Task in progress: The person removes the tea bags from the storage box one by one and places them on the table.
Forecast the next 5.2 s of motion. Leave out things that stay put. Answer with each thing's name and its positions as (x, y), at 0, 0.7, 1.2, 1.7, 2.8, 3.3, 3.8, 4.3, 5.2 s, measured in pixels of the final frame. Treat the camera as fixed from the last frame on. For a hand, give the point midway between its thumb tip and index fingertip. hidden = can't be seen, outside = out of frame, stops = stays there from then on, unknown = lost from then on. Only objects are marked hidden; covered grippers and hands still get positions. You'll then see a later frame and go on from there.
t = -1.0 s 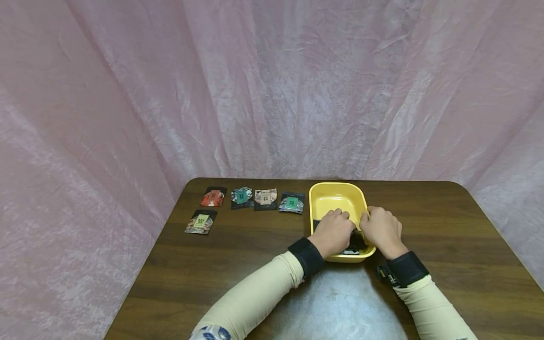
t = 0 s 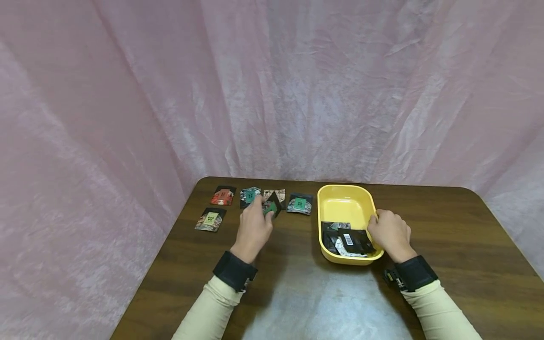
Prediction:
green-label tea bag: (271, 206) (248, 226) (248, 222) (247, 220) stops
left hand: (268, 206) (239, 217) (237, 215) (237, 210) (344, 226) (357, 241) (348, 239) stops

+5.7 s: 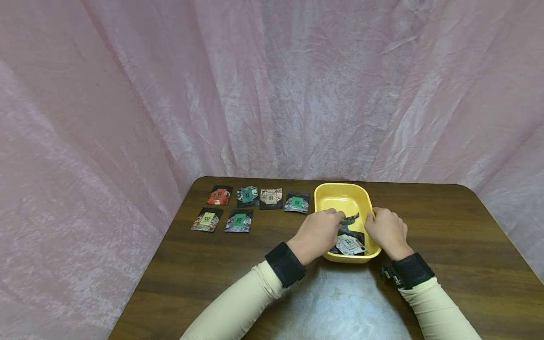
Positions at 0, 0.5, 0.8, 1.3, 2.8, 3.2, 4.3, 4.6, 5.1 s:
teal floral tea bag: (348, 222) (290, 209) (271, 220) (269, 222) stops
white patterned tea bag: (349, 245) (349, 245) (349, 245) (349, 245) (349, 245) (349, 245) (359, 239) (352, 229) (322, 214)
left hand: (336, 223) (286, 203) (271, 213) (270, 219) (294, 210) (337, 230) (341, 247) (339, 237) (316, 217)

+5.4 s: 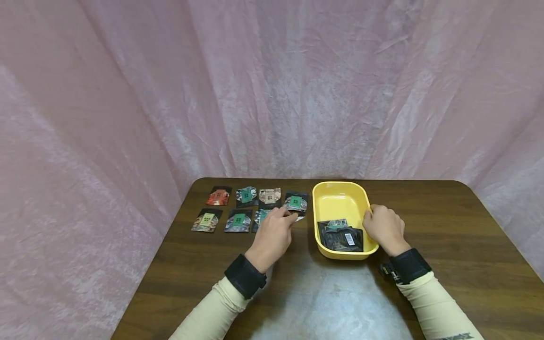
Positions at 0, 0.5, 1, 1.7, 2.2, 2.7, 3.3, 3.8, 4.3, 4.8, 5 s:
white patterned tea bag: (297, 216) (301, 231) (296, 222) stops
red tea bag: (346, 240) (346, 240) (346, 240) (346, 240) (346, 240) (346, 240) (354, 236) (352, 229) (351, 224) (331, 212) (306, 220)
left hand: (292, 218) (293, 236) (298, 230) (300, 229) (300, 220) (337, 222) (342, 246) (339, 234) (343, 225) (326, 214) (303, 222)

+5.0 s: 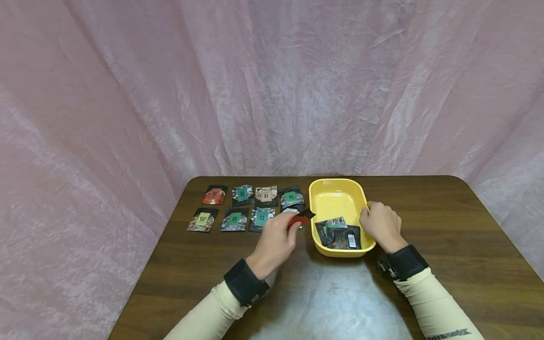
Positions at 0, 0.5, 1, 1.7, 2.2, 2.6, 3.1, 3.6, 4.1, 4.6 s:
red tea bag: (300, 220) (224, 240) (202, 252) (201, 244) stops
left hand: (298, 221) (222, 237) (195, 246) (189, 240) (191, 240) (191, 239) (222, 223) (305, 213) (342, 237) (342, 236)

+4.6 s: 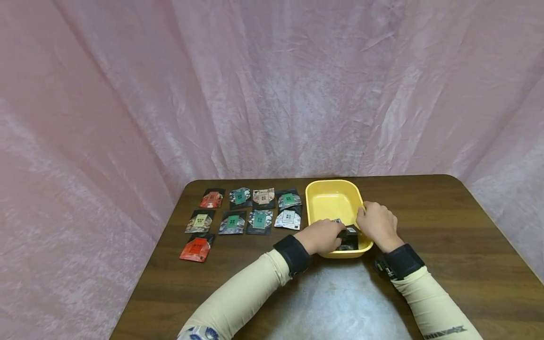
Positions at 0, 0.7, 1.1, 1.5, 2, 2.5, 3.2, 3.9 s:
green-label tea bag: (348, 234) (346, 237) (344, 235) (340, 225) (282, 225) (236, 245) (229, 251) (229, 251)
left hand: (339, 236) (336, 235) (330, 235) (330, 231) (274, 224) (230, 240) (219, 252) (218, 248)

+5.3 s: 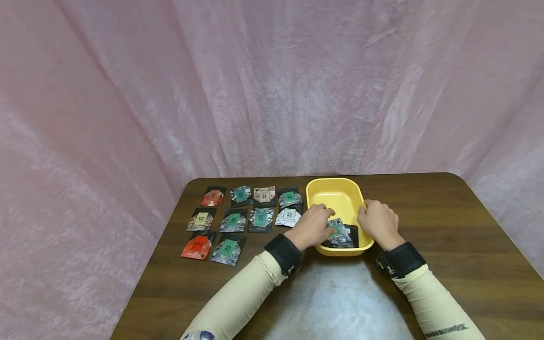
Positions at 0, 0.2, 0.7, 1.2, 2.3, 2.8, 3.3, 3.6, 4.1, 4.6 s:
green-label gray patterned tea bag: (337, 231) (339, 231) (340, 229) (339, 221) (328, 207) (289, 222) (261, 248) stops
left hand: (332, 223) (334, 226) (332, 228) (329, 219) (323, 205) (283, 217) (254, 239) (249, 241) stops

